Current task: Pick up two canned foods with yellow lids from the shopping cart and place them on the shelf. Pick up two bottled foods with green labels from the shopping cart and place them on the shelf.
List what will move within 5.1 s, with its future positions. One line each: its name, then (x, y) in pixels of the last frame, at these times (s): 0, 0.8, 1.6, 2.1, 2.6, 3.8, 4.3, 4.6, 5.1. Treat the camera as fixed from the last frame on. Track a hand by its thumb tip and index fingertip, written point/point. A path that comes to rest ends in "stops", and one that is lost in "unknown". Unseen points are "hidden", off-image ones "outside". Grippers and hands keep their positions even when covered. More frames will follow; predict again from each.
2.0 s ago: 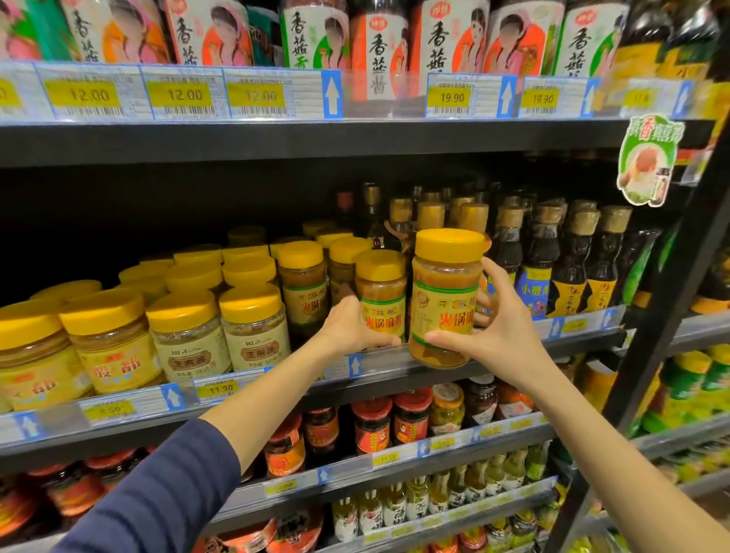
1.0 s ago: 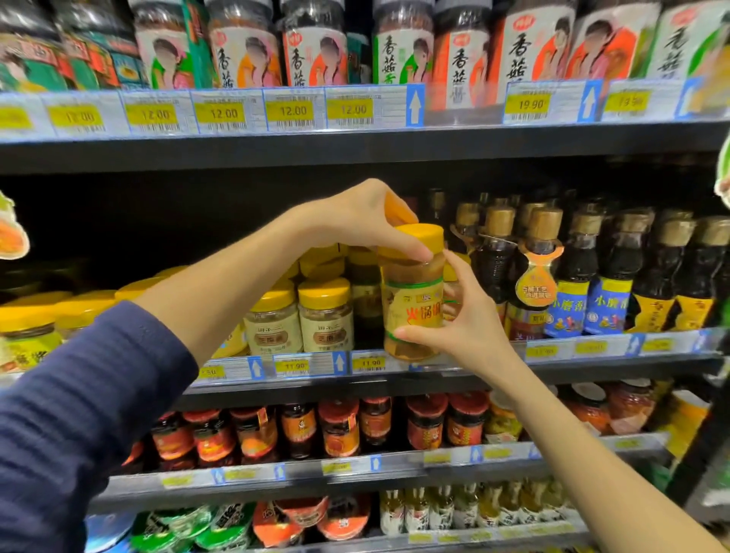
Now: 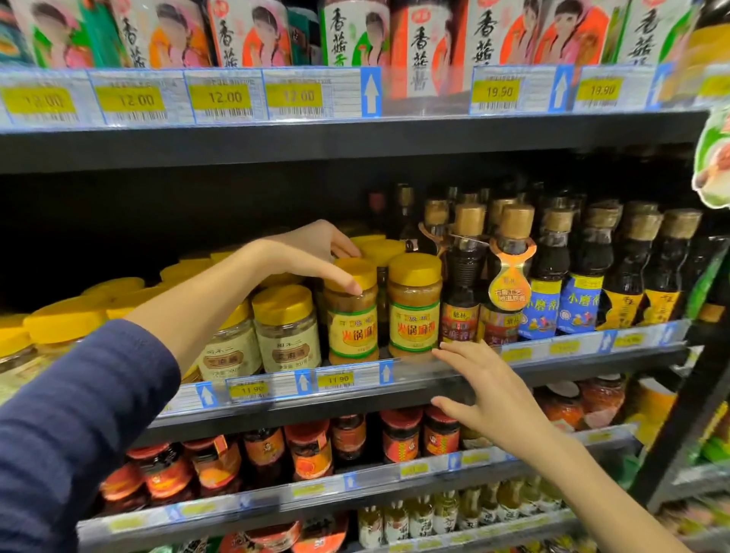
yellow-lidded jar with green-edged label: (351, 311) (348, 312) (362, 342) hidden hidden hidden hidden hidden hidden
left hand: (365, 285)/(364, 250) (359, 289)/(365, 242) outside/(108, 508) unknown
right hand: (430, 397)/(429, 345) (441, 391)/(432, 353) (369, 495)/(339, 418) unknown

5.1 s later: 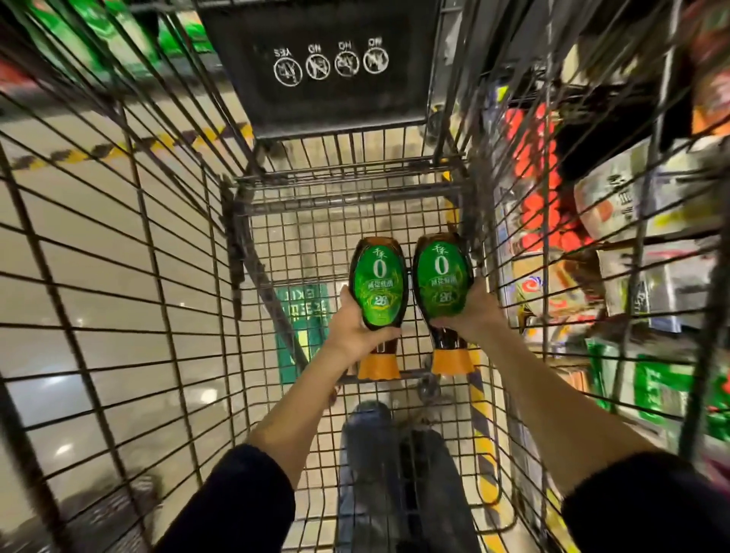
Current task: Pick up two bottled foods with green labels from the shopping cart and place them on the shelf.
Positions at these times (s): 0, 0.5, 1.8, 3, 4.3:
green-label sauce bottle with orange cap: (379, 299) (356, 291) hidden hidden hidden
left hand: (401, 331)/(363, 291) (374, 330)/(342, 283) unknown
right hand: (430, 324)/(471, 282) (417, 327)/(453, 306) unknown

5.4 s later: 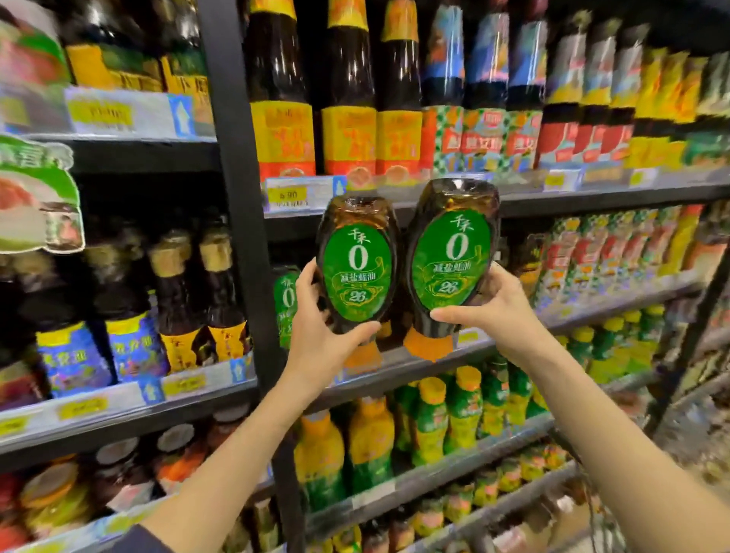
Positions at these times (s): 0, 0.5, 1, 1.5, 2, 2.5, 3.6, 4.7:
green-label sauce bottle with orange cap: (357, 275) (348, 284) (347, 308) stops
green-label sauce bottle with orange cap: (451, 262) (419, 268) (406, 292) (394, 299) (393, 298) (393, 296) (403, 293) (402, 291)
left hand: (379, 326)/(326, 257) (371, 321)/(318, 275) (368, 337)/(320, 293) (370, 333)/(317, 293) (364, 336)/(309, 308) (362, 331)/(309, 317) (417, 329)/(369, 309) (404, 324)/(363, 308)
right hand: (431, 317)/(443, 268) (406, 311)/(411, 273) (400, 329)/(404, 291) (393, 330)/(391, 299) (394, 332)/(393, 303) (392, 327)/(393, 302) (407, 265)/(388, 236) (405, 261)/(387, 244)

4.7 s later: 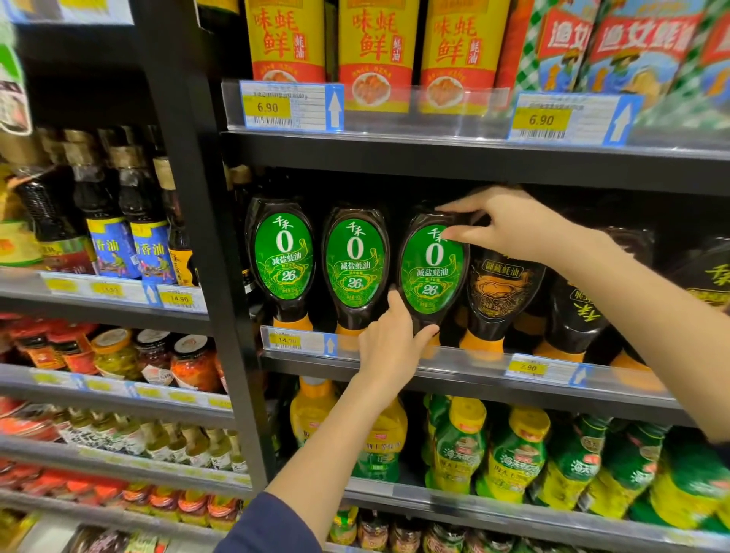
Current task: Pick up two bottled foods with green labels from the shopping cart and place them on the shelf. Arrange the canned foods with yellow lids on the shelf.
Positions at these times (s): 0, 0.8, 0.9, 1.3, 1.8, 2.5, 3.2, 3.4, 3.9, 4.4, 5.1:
yellow-lidded jar with green-edged label: hidden (1, 223) (1, 223) (1, 223) (1, 223) (1, 223) (1, 223) (1, 223) (1, 223) (9, 223) (17, 228)
left hand: (433, 318)/(389, 282) (371, 315)/(313, 275) (369, 312)/(314, 274) (365, 312)/(316, 277) (354, 314)/(317, 271) (40, 479)/(92, 398) outside outside outside outside outside
right hand: (441, 232)/(430, 204) (361, 220)/(358, 191) (361, 220)/(359, 194) (361, 223)/(356, 197) (365, 238)/(362, 190) (229, 419)/(268, 337) outside outside outside outside/(4, 165) outside/(7, 170)

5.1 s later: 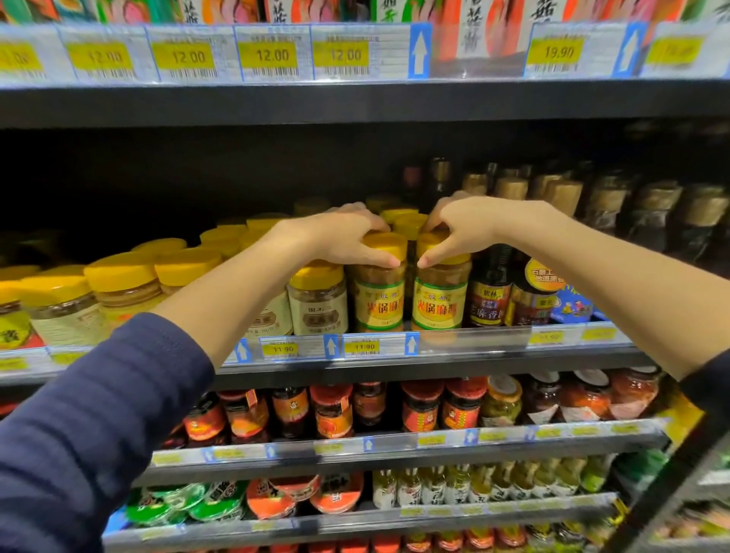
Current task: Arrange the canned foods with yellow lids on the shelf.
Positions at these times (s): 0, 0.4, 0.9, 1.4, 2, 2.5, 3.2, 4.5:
yellow-lidded jar with white label: (268, 312) (268, 312) (268, 312) (268, 312) (256, 297) stops
yellow-lidded jar with yellow label: (128, 288) (128, 288) (128, 288) (128, 288) (128, 288) (128, 288) (128, 288) (137, 301)
yellow-lidded jar with yellow label: (188, 274) (188, 274) (188, 274) (188, 274) (188, 274) (188, 274) (188, 274) (189, 297)
left hand: (402, 258)/(394, 221) (398, 259)/(394, 223) (395, 261)/(388, 219) (272, 276)/(265, 232) (262, 285)/(267, 242) (262, 286)/(267, 243) (149, 272)/(158, 231) (128, 285)/(131, 244)
right hand: (412, 258)/(421, 221) (420, 260)/(413, 218) (415, 263)/(406, 210) (299, 279)/(299, 230) (294, 290)/(310, 244) (293, 287)/(306, 241) (209, 271)/(228, 224) (164, 281)/(187, 238)

